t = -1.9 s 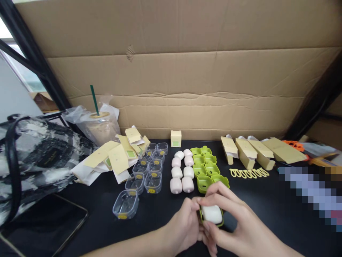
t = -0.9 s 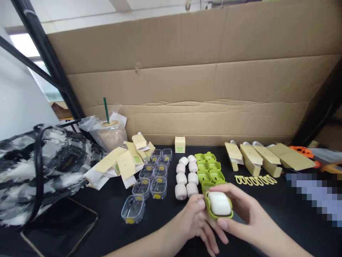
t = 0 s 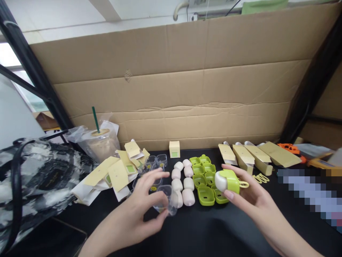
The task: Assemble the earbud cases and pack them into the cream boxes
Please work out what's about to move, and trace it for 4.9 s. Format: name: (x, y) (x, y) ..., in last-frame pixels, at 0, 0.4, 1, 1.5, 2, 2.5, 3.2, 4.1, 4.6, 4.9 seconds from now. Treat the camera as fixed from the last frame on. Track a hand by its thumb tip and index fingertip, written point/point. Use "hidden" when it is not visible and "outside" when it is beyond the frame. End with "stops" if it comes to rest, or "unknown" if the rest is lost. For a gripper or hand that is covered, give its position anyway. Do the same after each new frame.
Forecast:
green case lid: (230, 182) (223, 193) (212, 229) (211, 230) (210, 229) (211, 225) (209, 228) stops
white rounded insert: (221, 181) (215, 199) hidden hidden hidden hidden hidden hidden hidden hidden
clear plastic case base: (166, 200) (210, 242) (201, 238) (201, 239) (209, 244) (209, 243) hidden (203, 242) stops
cream box with green label: (228, 154) (228, 154) (228, 154) (228, 154) (228, 154) (226, 155) (193, 176) (189, 173) (190, 171) (194, 175)
left hand: (161, 209)/(164, 214) outside/(213, 240) outside/(202, 216) outside/(204, 217) (208, 254)/(208, 214) (211, 256)/(206, 213) (184, 171)/(194, 170) (193, 195)/(183, 157) (197, 196)/(190, 164) (205, 210)/(193, 165)
right hand: (225, 187)/(222, 167) (223, 202)/(220, 180) (220, 241)/(205, 218) (216, 242)/(209, 228) (218, 209)/(210, 195) (225, 154)/(225, 149) (215, 210)/(191, 200) (211, 210)/(205, 190) (213, 200)/(204, 191) (218, 196)/(211, 195)

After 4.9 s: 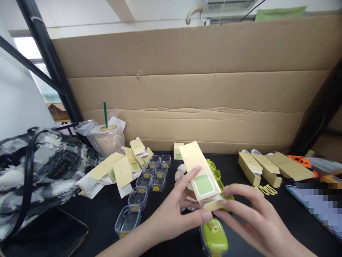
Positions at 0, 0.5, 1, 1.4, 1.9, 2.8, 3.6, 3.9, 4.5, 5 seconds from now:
green case lid: (215, 235) (215, 235) (215, 235) (215, 235) (214, 235) (239, 210) (221, 205) (219, 219) (214, 226) hidden
clear plastic case base: (213, 250) (213, 250) (213, 250) (213, 250) (214, 253) (225, 205) (210, 210) (214, 228) hidden hidden
cream box with green label: (200, 178) (202, 178) (201, 177) (203, 178) (188, 179) (217, 232) (214, 234) (213, 235) (212, 234) (215, 229)
left hand: (212, 216)/(200, 168) (211, 216)/(204, 173) (205, 199)/(178, 159) (206, 197)/(195, 170) (189, 197)/(173, 155) outside/(201, 210) outside/(223, 252) outside/(218, 247) (211, 256)/(217, 228) outside/(212, 222)
right hand: (224, 203)/(217, 200) (227, 207)/(217, 204) (216, 202)/(212, 192) (220, 203)/(211, 201) (220, 234)/(215, 226) (238, 208)/(240, 205) (229, 202)/(222, 203) (225, 214)/(220, 221) (223, 229)/(216, 226) (248, 240)/(221, 202)

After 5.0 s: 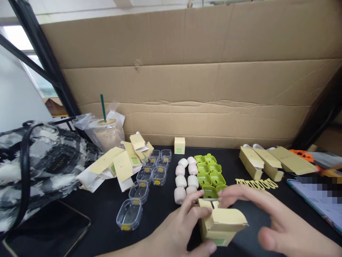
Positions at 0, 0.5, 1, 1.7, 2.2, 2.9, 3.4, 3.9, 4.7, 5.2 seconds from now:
cream box with green label: (218, 224) (216, 222) (216, 223) (218, 217) (192, 146) stops
cream box with green label: (252, 162) (252, 162) (252, 162) (252, 162) (252, 162) (252, 162) (251, 163) (247, 153) (206, 198) (207, 191)
left hand: (211, 253)/(213, 216) (207, 246)/(202, 197) (210, 246)/(209, 203) (207, 245)/(197, 192) (200, 240)/(206, 229) (199, 240)/(206, 232) (200, 240)/(207, 234) (205, 238)/(207, 228) (199, 209)/(203, 183) (210, 234)/(187, 167)
right hand: (252, 234)/(223, 197) (217, 196)/(214, 203) (213, 199)/(212, 199) (230, 219)/(219, 199) (191, 143)/(190, 138) (188, 144)/(187, 140) (238, 150)/(240, 147) (240, 154)/(244, 149) (230, 220)/(220, 206) (224, 219)/(219, 199)

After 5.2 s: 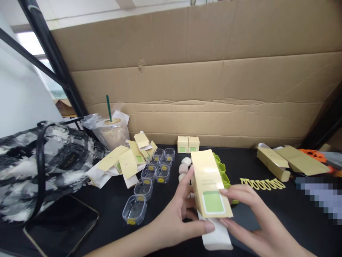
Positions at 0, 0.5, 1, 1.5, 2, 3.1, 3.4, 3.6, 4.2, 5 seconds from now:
cream box with green label: (209, 188) (206, 185) (203, 184) (205, 187) (227, 171) (227, 147) stops
green case lid: (213, 195) (213, 195) (213, 195) (213, 195) (213, 195) (215, 194) (220, 199) (218, 198) (215, 202) (222, 197)
yellow loop strap: (244, 182) (244, 182) (244, 182) (244, 182) hidden (244, 182) (246, 166) (246, 184) (226, 203) (230, 199)
left hand: (213, 231)/(190, 165) (209, 218)/(201, 178) (216, 240)/(198, 181) (212, 224)/(203, 187) outside/(188, 178) (213, 212)/(216, 200) (216, 208)/(215, 207) (216, 219)/(219, 208) (219, 222)/(221, 191) (228, 216)/(218, 186)
right hand: (227, 217)/(221, 197) (224, 225)/(216, 224) (230, 217)/(218, 218) (224, 214)/(215, 200) (231, 175)/(223, 156) (241, 178)/(241, 181) (242, 169)/(241, 165) (244, 188)/(247, 187) (234, 207)/(231, 210) (230, 203)/(234, 211)

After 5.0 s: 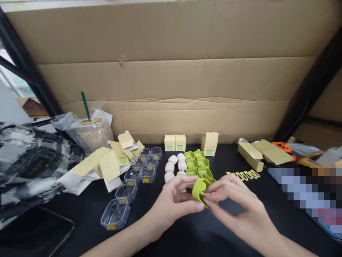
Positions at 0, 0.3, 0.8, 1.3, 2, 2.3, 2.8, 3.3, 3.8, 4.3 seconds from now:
green case lid: (201, 193) (202, 194) (203, 195) (205, 193) (206, 202) (205, 202) (213, 213) (215, 213) (208, 223) (215, 239)
yellow loop strap: (204, 195) hidden hidden hidden hidden (207, 202) (208, 210) (210, 212) (206, 227) (212, 241)
left hand: (206, 210)/(199, 183) (206, 212)/(202, 183) (206, 213)/(204, 183) (201, 195)/(201, 184) (207, 202)/(200, 201) (205, 211)/(198, 202) (213, 217)/(200, 211) (211, 215)/(201, 204) (205, 220)/(216, 221) (205, 249)/(221, 235)
right hand: (209, 198)/(212, 205) (208, 198)/(209, 206) (208, 199)/(205, 205) (209, 192)/(210, 197) (210, 196)/(218, 200) (208, 216)/(205, 182) (210, 223)/(208, 201) (215, 221)/(207, 196) (204, 215)/(196, 201) (185, 199)/(178, 191)

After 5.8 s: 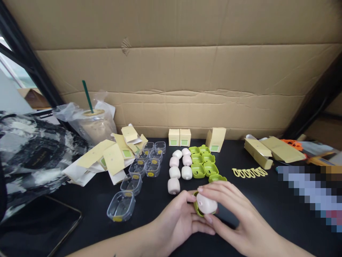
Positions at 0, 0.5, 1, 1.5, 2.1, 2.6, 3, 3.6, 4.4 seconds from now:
green case lid: (199, 206) (202, 207) (203, 208) (213, 216) (211, 210) (223, 184) (224, 184) (226, 182) (207, 209)
pale pink rounded insert: (207, 203) (212, 209) (215, 217) (213, 217) (211, 207) (223, 177) (222, 178) (217, 181) hidden
clear plastic case base: (152, 167) (152, 167) (152, 167) (152, 167) (152, 167) (153, 165) (154, 165) (204, 216) (197, 215)
left hand: (198, 199)/(211, 202) (206, 210)/(214, 206) (208, 215)/(218, 210) (208, 218)/(219, 214) (211, 205)/(218, 200) (157, 170)/(157, 167) (152, 170)/(153, 174) (209, 238)/(209, 214) (211, 236)/(200, 191)
right hand: (210, 212)/(199, 196) (208, 214)/(203, 206) (213, 221)/(205, 219) (211, 222)/(202, 218) (211, 221)/(204, 196) (220, 184)/(219, 171) (220, 184)/(216, 171) (221, 187)/(221, 170) (211, 222)/(199, 196)

